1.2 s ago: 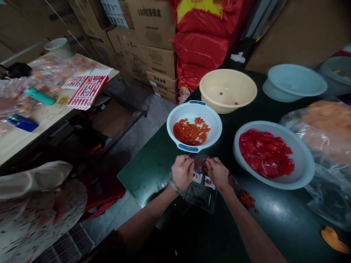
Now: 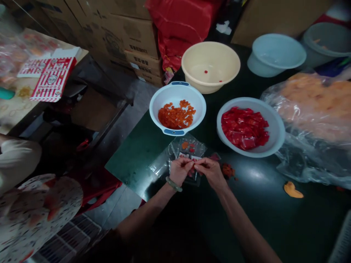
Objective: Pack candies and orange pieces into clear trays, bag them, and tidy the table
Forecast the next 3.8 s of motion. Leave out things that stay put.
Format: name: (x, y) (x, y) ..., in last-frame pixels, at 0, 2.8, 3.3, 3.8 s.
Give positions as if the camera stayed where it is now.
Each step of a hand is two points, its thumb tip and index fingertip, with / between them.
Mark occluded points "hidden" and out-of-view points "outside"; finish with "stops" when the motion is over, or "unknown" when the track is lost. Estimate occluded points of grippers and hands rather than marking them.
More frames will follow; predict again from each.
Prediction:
clear compartment tray: (189, 157) (205, 170) (206, 174) (199, 193)
white sachet with red print: (196, 159) (209, 160) stops
left hand: (196, 160)/(193, 162) (187, 174)/(190, 163) (190, 181)/(194, 173) (179, 193)/(186, 187)

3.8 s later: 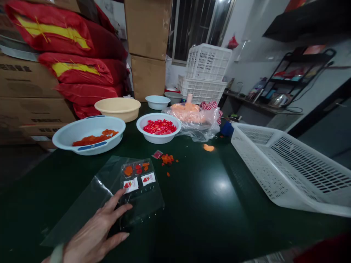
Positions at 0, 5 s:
clear compartment tray: (140, 188) (143, 178)

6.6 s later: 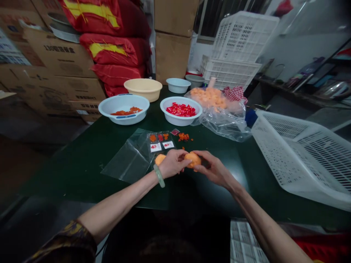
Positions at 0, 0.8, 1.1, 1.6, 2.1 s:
flat orange piece: (191, 159) (182, 156) (160, 153) (171, 151) (168, 162)
small orange piece: hidden (222, 152) (222, 140) (221, 123) (221, 123)
left hand: (193, 162)/(191, 159) (181, 158)/(179, 153) (158, 152)/(157, 149) (167, 154)/(169, 155) (165, 161)/(169, 162)
right hand: (195, 166)/(193, 154) (222, 148)/(220, 149) unknown

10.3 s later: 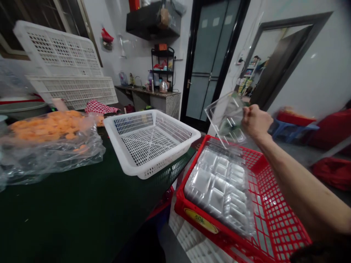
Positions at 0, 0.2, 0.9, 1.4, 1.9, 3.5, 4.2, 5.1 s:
clear plastic tray lid: (228, 121) (199, 119) outside outside outside hidden outside outside
clear plastic tray lid: hidden hidden hidden hidden outside (281, 224) hidden hidden
right hand: (245, 110)/(246, 113) (227, 116)/(227, 123) outside outside outside unknown

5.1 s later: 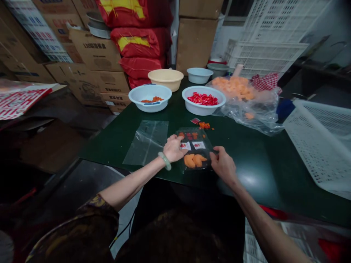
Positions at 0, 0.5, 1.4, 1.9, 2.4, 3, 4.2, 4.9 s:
clear compartment tray: (194, 150) (192, 150) (214, 164) (216, 179) (220, 202) (218, 203) (224, 195) (222, 189)
flat clear plastic bag: (146, 142) (146, 142) (153, 139) (161, 142) (161, 144) (174, 140) (198, 145) (204, 147)
clear plastic tray lid: (196, 148) (192, 149) (215, 163) (217, 178) (220, 200) (218, 202) (222, 194) (221, 189)
curved orange piece: (189, 161) (189, 163) (212, 176) (219, 194) (232, 223) (233, 224) (227, 217) (213, 202)
flat orange piece: (199, 160) (199, 162) (223, 173) (229, 188) (240, 211) (242, 212) (239, 212) (227, 204)
white sachet with red print: (186, 146) (187, 147) (202, 158) (205, 176) (210, 208) (209, 206) (212, 192) (209, 176)
white sachet with red print: (199, 145) (198, 146) (217, 156) (218, 168) (221, 187) (220, 188) (227, 185) (226, 178)
left hand: (186, 150)/(183, 139) (186, 158)/(186, 148) (147, 159)/(149, 161) (184, 149)/(174, 159) (176, 158)/(178, 160) (188, 157)/(192, 160) (194, 154)/(195, 154) (196, 167)/(199, 164)
right hand: (211, 154)/(213, 150) (203, 145)/(202, 146) (214, 148)/(210, 146) unknown

